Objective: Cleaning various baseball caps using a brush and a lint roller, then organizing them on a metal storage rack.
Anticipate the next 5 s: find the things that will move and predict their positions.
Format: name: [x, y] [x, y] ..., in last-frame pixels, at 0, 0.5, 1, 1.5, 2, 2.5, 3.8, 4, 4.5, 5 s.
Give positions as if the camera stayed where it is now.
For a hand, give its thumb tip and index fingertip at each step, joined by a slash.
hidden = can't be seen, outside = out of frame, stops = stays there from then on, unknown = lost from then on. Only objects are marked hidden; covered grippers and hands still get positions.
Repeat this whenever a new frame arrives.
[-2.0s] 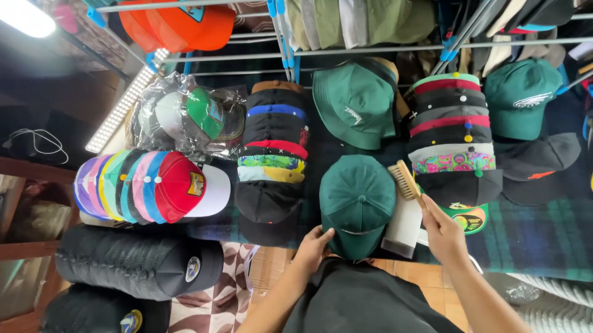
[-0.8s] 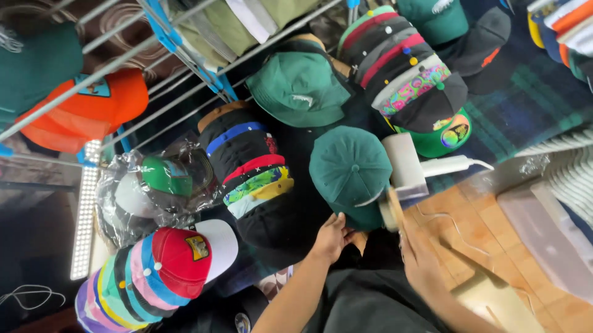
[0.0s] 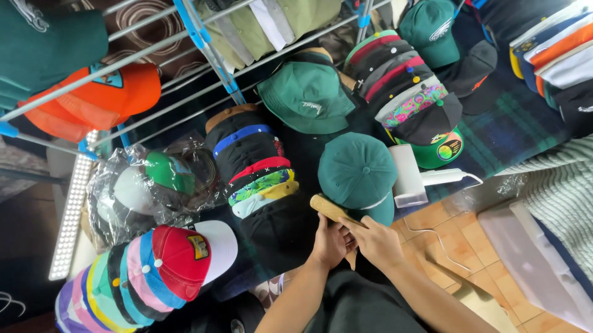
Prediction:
wooden brush: [334, 212] [404, 244] [360, 168] [319, 135] [322, 137] [386, 127] [388, 221] [384, 215] [355, 227] [387, 215]
left hand: [320, 211]/[355, 213] [327, 209]/[345, 223] [346, 223]/[349, 223] [345, 224]/[348, 222] [345, 221]/[349, 220] [345, 220]/[344, 226] [345, 220]/[346, 222] [346, 220]/[348, 221] [336, 217]/[347, 219] [346, 221]/[347, 225]
right hand: [358, 232]/[343, 220] [427, 273]/[416, 258] [388, 177]/[379, 177] [331, 133]/[323, 139] [321, 127]/[323, 130] [406, 133]/[401, 127] [385, 250]/[397, 224] [403, 243]/[398, 221] [378, 240]/[368, 232] [426, 228]/[399, 224]

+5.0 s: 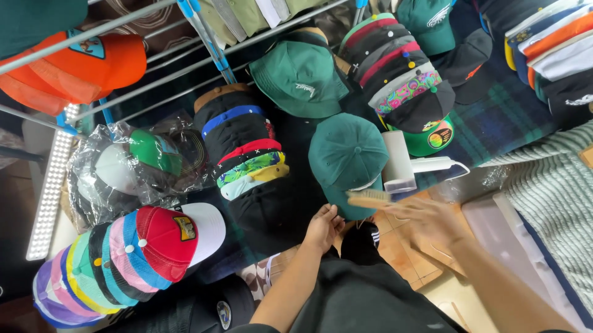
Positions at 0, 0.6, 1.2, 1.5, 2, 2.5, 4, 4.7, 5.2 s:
wooden brush: [375, 201] [400, 161] [385, 192] [387, 215] [371, 184] [362, 202] [393, 214] [339, 209] [480, 211]
left hand: [334, 207]/[336, 211] [335, 206]/[331, 212] [335, 208]/[337, 210] [335, 207]/[337, 209] [334, 207]/[333, 210] [335, 209]/[340, 203] [333, 196]/[339, 191] [316, 191]/[340, 196] [306, 185]/[334, 194]
right hand: [412, 214]/[387, 209] [396, 185]/[403, 168] [386, 216]/[392, 194] [394, 248]/[397, 225] [378, 221]/[379, 200] [387, 216]/[386, 213] [408, 240]/[406, 225] [359, 229]/[351, 215] [479, 238]/[488, 220]

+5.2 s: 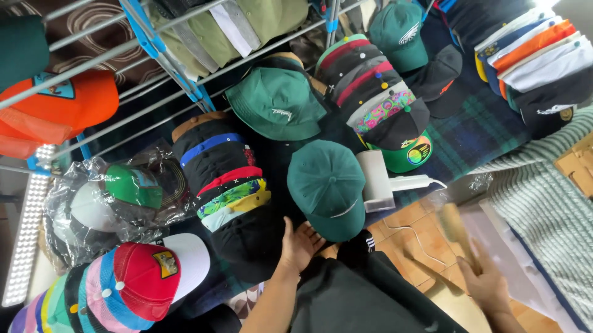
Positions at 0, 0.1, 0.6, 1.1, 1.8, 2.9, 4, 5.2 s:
wooden brush: [458, 233] [467, 215] [446, 151] [452, 152] stops
white handheld steamer: [382, 181] [382, 181] [382, 181] [382, 181] [382, 181] [382, 181] [382, 181] [393, 177]
left hand: [285, 216]/[314, 222] [286, 217]/[311, 225] [291, 209]/[298, 210] [303, 204]/[290, 199] [297, 192]/[286, 187] [285, 164]/[295, 153] [308, 219]/[318, 215] [301, 224]/[308, 218]
right hand: [458, 260]/[466, 241] [468, 241]/[473, 231] [460, 167]/[459, 163] [369, 174]/[354, 150] [359, 159]/[351, 149] [336, 150]/[327, 143] [361, 200]/[359, 203] [417, 171]/[399, 152]

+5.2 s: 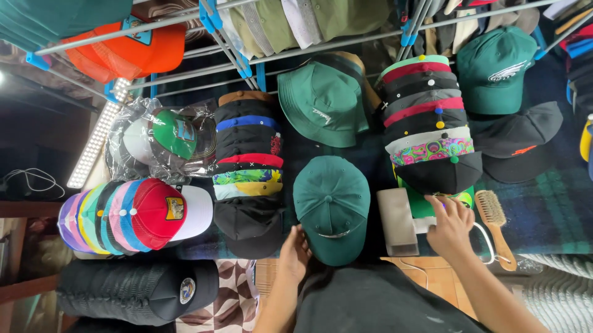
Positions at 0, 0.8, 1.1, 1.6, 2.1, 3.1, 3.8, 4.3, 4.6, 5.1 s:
green Eagles baseball cap: [332, 206] [327, 206] [327, 206] [327, 206] [324, 209] [324, 215] [343, 285] [326, 237] [332, 223] [330, 226]
white handheld steamer: [404, 223] [394, 230] stops
left hand: [294, 226]/[304, 222] [287, 198]/[292, 185] [290, 188]/[289, 170] [297, 173]/[299, 160] [286, 189]/[294, 178] [289, 216]/[284, 186] [295, 267]/[293, 263] [294, 218]/[295, 213] [296, 209]/[298, 208] [297, 209]/[287, 200]
right hand: [437, 228]/[426, 198] [362, 192]/[364, 172] [370, 186]/[366, 166] [353, 170]/[349, 156] [366, 180]/[359, 172] [381, 205]/[376, 187] [416, 257]/[410, 260] [371, 209]/[370, 206] [377, 197]/[376, 198] [374, 202]/[373, 203]

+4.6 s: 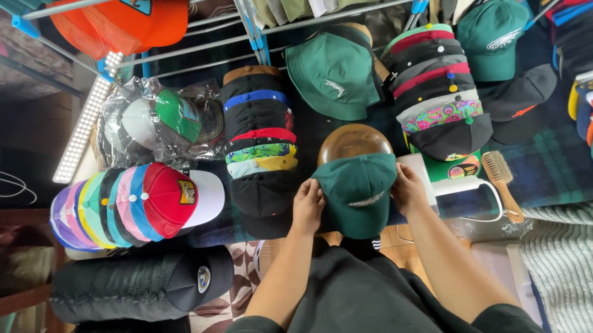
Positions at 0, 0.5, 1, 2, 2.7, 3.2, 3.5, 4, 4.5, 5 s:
green Eagles baseball cap: [357, 191] [360, 192] [366, 185] [363, 179] [364, 200] [382, 164] [406, 160] [407, 123] [399, 115] [276, 101]
left hand: [317, 182]/[318, 182] [331, 174]/[313, 171] [365, 170]/[316, 172] [335, 151]/[313, 163] [312, 178]/[323, 182] [321, 149]/[337, 157] [353, 134]/[367, 147] [364, 136]/[377, 124] [354, 142]/[375, 120] [252, 137]/[269, 116]
right hand: [396, 165]/[394, 166] [394, 169]/[391, 172] [377, 168]/[400, 152] [385, 142]/[395, 140] [403, 172]/[387, 180] [419, 150]/[414, 153] [442, 131]/[428, 134] [447, 132]/[428, 132] [436, 128]/[417, 129] [351, 137]/[333, 132]

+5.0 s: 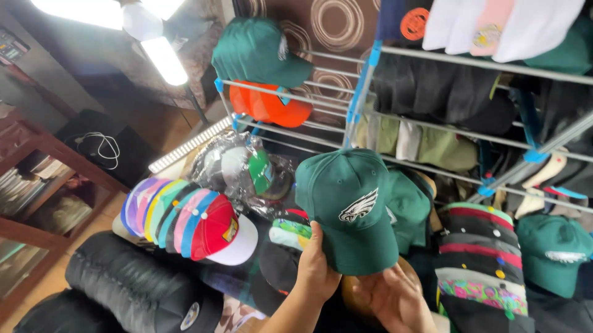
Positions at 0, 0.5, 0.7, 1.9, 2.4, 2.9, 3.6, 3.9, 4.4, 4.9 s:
green Eagles baseball cap: [347, 208] [294, 121] [293, 79] [278, 64] stops
green Eagles baseball cap: [554, 252] [554, 252] [554, 252] [554, 252] [554, 252] [554, 252] [554, 252] [553, 247] outside [399, 285]
left hand: [315, 223]/[333, 213] [233, 133]/[251, 128] [222, 61]/[234, 58] [253, 78]/[254, 75] [380, 238]/[385, 240] outside [569, 283]/[547, 277] [566, 275]/[562, 270] [546, 305]/[551, 297] [368, 269]/[377, 265]
right hand: [391, 265]/[377, 252] [337, 159]/[342, 162] [336, 117]/[337, 115] [330, 120]/[334, 110] [414, 306]/[411, 293] outside outside outside outside [449, 304]/[444, 286]

